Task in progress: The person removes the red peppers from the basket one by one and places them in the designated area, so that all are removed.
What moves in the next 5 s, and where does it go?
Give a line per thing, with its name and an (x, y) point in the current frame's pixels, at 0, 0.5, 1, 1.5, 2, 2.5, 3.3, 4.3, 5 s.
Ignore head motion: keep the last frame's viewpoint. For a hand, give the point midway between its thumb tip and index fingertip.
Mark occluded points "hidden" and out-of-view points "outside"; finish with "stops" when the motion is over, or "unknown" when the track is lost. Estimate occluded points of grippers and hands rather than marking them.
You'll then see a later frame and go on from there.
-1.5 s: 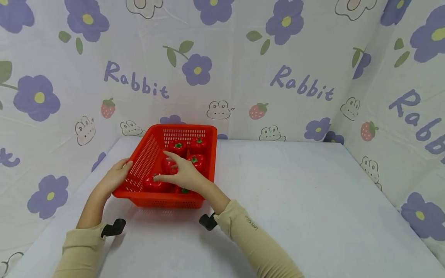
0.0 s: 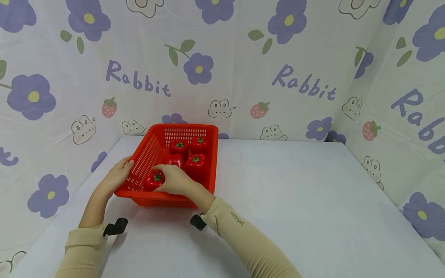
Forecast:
red bell pepper: (156, 181) (156, 180) (161, 174) (169, 165) (180, 154) (202, 144) (237, 147) (252, 160) (248, 161)
right hand: (162, 176) (165, 174) (170, 168) (177, 160) (188, 150) (209, 141) (240, 142) (252, 153) (249, 154)

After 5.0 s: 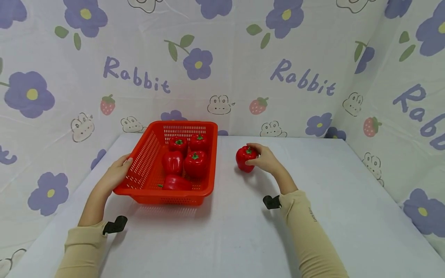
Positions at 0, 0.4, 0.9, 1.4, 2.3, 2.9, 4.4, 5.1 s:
right hand: (248, 151) (247, 151) (246, 147) (237, 138) (209, 142) (188, 155) (179, 176) (181, 177)

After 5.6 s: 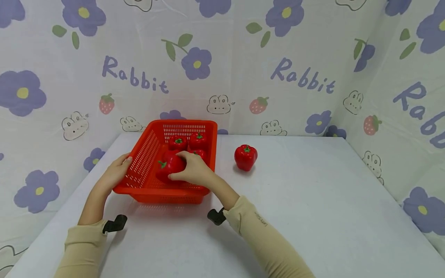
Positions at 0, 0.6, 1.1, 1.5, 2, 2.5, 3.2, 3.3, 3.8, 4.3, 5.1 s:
red bell pepper: (172, 168) (184, 152) (213, 146) (233, 142) (258, 142) (273, 152) (272, 161) stops
right hand: (182, 163) (196, 149) (223, 144) (241, 141) (264, 141) (276, 149) (276, 158) stops

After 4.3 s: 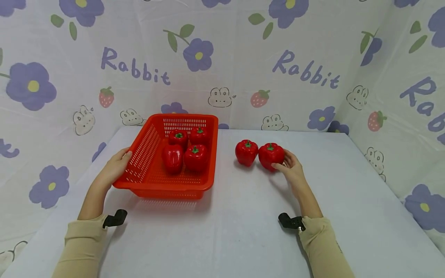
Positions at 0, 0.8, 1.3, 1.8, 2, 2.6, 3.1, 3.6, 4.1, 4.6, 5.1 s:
right hand: (277, 155) (280, 154) (280, 151) (280, 145) (278, 141) (254, 128) (225, 128) (206, 135) (197, 140) (196, 145) (195, 149)

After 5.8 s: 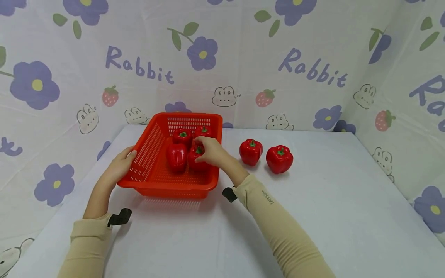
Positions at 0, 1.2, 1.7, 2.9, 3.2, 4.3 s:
red bell pepper: (199, 158) (221, 137) (236, 144) (236, 168) stops
right hand: (201, 149) (229, 131) (243, 136) (235, 157) (235, 157) (212, 130)

